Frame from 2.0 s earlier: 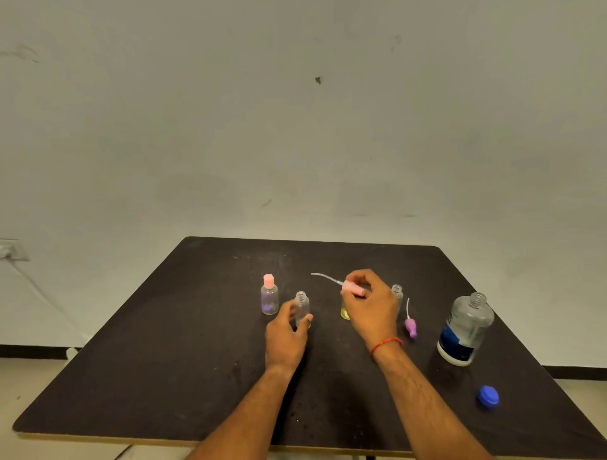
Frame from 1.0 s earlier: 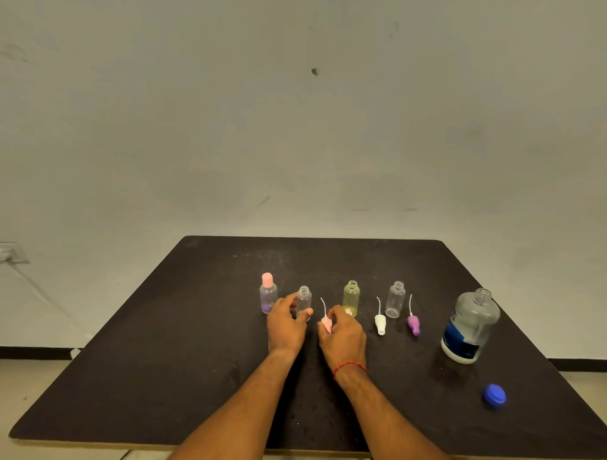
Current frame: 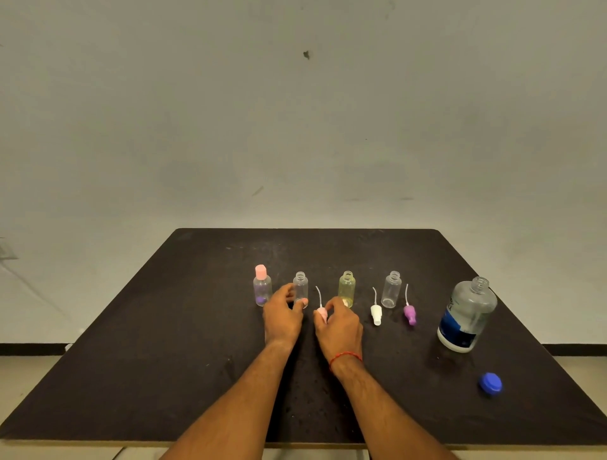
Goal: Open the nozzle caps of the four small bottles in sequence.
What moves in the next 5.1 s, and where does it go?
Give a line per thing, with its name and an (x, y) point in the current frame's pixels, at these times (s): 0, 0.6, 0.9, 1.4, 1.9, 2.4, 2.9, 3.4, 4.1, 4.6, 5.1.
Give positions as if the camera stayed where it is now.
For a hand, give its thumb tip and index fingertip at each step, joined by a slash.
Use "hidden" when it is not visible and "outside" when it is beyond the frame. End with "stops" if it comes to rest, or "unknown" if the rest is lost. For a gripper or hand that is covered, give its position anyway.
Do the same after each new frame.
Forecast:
pink pump nozzle with tube: (322, 313) (324, 314) (298, 306) stops
small purple-tinted bottle: (262, 291) (262, 291) (262, 291) (262, 291) (262, 291) (242, 301) (245, 303) (248, 307) stops
pink screw cap: (261, 271) (261, 271) (261, 271) (261, 271) (261, 271) (248, 278) (245, 281) (246, 286) stops
left hand: (304, 300)/(296, 285) (304, 298)/(292, 285) (271, 304)/(270, 303) (249, 307)/(240, 300) (249, 306)/(238, 295) (251, 307)/(239, 290) (253, 309)/(246, 293) (256, 313)/(251, 296) stops
right hand: (318, 311)/(325, 316) (315, 312)/(327, 314) (317, 309)/(327, 314) (303, 316)/(309, 315) (252, 270)/(260, 256) (238, 278)/(246, 275) (239, 286)/(243, 285) (238, 292)/(242, 289) (249, 294)/(240, 281) (248, 302)/(233, 291) (246, 301)/(229, 285)

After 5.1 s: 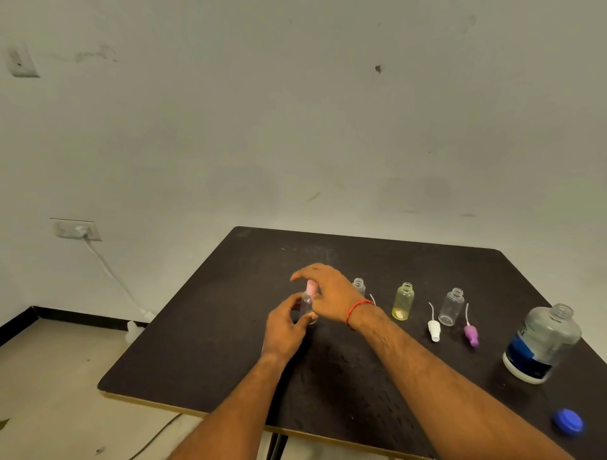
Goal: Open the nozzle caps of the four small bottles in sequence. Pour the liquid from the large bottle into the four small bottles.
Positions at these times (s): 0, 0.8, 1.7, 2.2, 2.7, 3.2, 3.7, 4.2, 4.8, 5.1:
small purple-tinted bottle: (306, 305) (303, 301) (303, 298) (312, 290) stops
pink screw cap: (312, 286) (329, 314) (329, 305) (330, 305) stops
left hand: (315, 316)/(312, 298) (310, 312)/(305, 294) (309, 308)/(305, 293) (317, 301)/(314, 286) (316, 305)/(314, 289) (317, 300)/(295, 276) (309, 299)/(295, 277) (333, 306)/(320, 295) (463, 315)/(435, 291) (464, 306)/(437, 286)
right hand: (308, 300)/(293, 282) (329, 315)/(328, 312) (328, 309)/(328, 299) (334, 300)/(330, 300) (334, 301)/(330, 296) (329, 311)/(328, 294) (349, 326)/(351, 316) (494, 350)/(505, 342) (512, 348)/(564, 324) (514, 344)/(557, 321)

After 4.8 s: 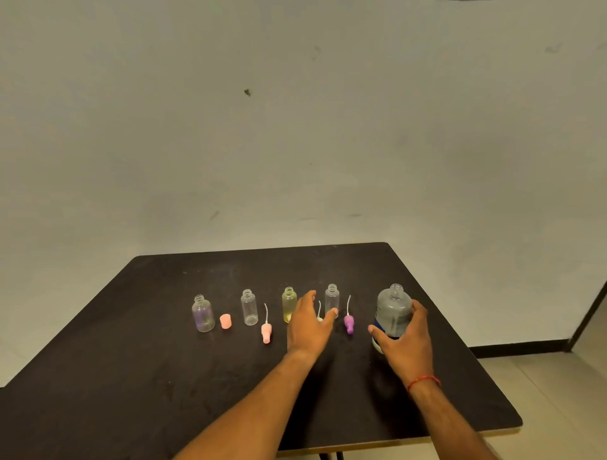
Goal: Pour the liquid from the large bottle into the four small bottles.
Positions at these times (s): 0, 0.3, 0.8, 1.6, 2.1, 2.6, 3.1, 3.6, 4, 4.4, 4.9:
small clear bottle: (332, 299) (332, 299) (340, 293) (332, 295) (331, 298) (332, 298) (333, 299) (334, 299) (335, 299) (337, 302) (345, 302)
large clear bottle with blue label: (393, 316) (393, 316) (385, 303) (379, 291) (378, 287) (378, 285) (379, 283) (380, 283) (381, 283) (383, 287) (388, 299)
left hand: (334, 308)/(314, 290) (339, 299)/(320, 284) (349, 295)/(343, 285) (342, 300)/(338, 281) (340, 303)/(334, 282) (341, 302)/(333, 281) (342, 303)/(334, 283) (343, 304)/(334, 283) (344, 304)/(334, 282) (346, 306)/(337, 283) (354, 306)/(347, 284)
right hand: (368, 329)/(402, 300) (370, 324)/(399, 298) (366, 315)/(385, 283) (373, 310)/(375, 264) (377, 306)/(371, 256) (379, 302)/(368, 251) (380, 301)/(368, 250) (382, 300)/(369, 250) (383, 300)/(369, 250) (386, 303)/(373, 254) (381, 316)/(387, 275)

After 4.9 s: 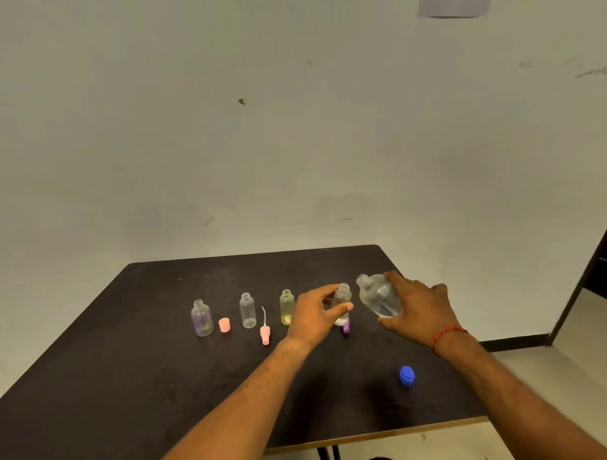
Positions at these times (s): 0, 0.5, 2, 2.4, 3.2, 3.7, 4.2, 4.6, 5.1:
small clear bottle: (341, 302) (330, 301) (331, 309) stops
large clear bottle with blue label: (382, 297) (391, 312) (353, 311) (343, 304) (335, 296) (334, 291) (333, 288) stops
left hand: (350, 304)/(343, 284) (339, 303)/(331, 293) (296, 303)/(286, 294) (297, 292)/(291, 279) (307, 306)/(301, 288) (306, 310)/(298, 289) stops
right hand: (376, 313)/(381, 274) (373, 325)/(393, 291) (335, 326)/(355, 288) (328, 320)/(343, 279) (332, 314)/(331, 265) (339, 305)/(325, 261) (336, 301)/(321, 257) stops

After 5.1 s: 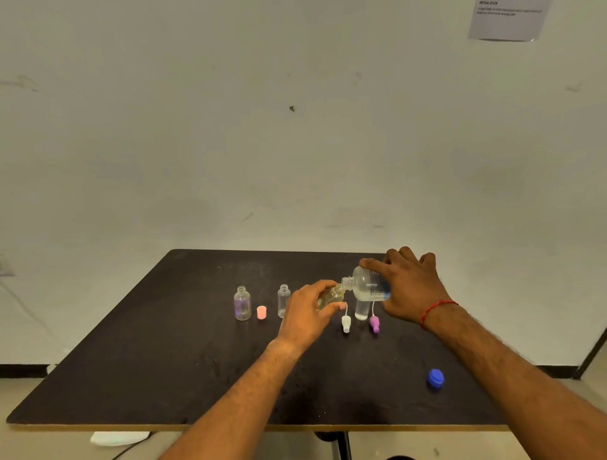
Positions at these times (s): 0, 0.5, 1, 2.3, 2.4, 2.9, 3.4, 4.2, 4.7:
small yellow-tinted bottle: (331, 296) (331, 296) (332, 297) (336, 297) (336, 298) (325, 304) (326, 301) (322, 307) (322, 307)
large clear bottle with blue label: (372, 284) (372, 284) (373, 284) (375, 288) (374, 291) (385, 316) (383, 316) (357, 311) (353, 305)
left hand: (345, 301)/(337, 282) (346, 302)/(337, 282) (345, 302)/(337, 282) (350, 303)/(342, 284) (348, 303)/(341, 285) (336, 305)/(327, 293) (337, 304)/(326, 292) (293, 299)/(272, 285) (292, 291)/(286, 288)
right hand: (373, 295)/(361, 253) (376, 296)/(362, 254) (376, 295)/(363, 254) (379, 305)/(369, 262) (375, 310)/(371, 267) (370, 326)/(389, 296) (366, 325)/(387, 296) (340, 321)/(361, 289) (338, 316)/(354, 281)

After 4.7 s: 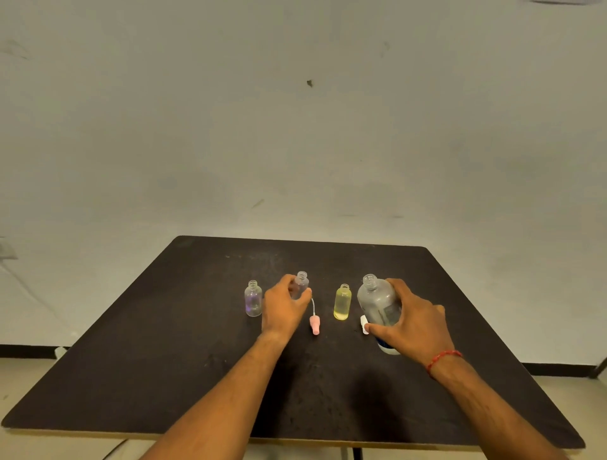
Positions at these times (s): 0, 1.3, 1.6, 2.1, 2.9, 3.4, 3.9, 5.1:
small clear bottle: (300, 286) (310, 303) (310, 304) (311, 303) (311, 302) (311, 303) (309, 303) (295, 300)
large clear bottle with blue label: (380, 309) (359, 289) (359, 288) (360, 286) (360, 286) (360, 287) (368, 304) (371, 317)
left hand: (309, 288)/(302, 284) (320, 308)/(320, 295) (321, 311)/(321, 294) (322, 311)/(322, 295) (321, 309)/(324, 298) (323, 309)/(324, 300) (318, 304)/(315, 288) (300, 300)/(284, 284)
right hand: (363, 321)/(382, 282) (364, 304)/(349, 256) (365, 302)/(346, 255) (369, 300)/(346, 253) (367, 298)/(345, 252) (368, 302)/(349, 254) (355, 319)/(368, 280) (350, 328)/(372, 292)

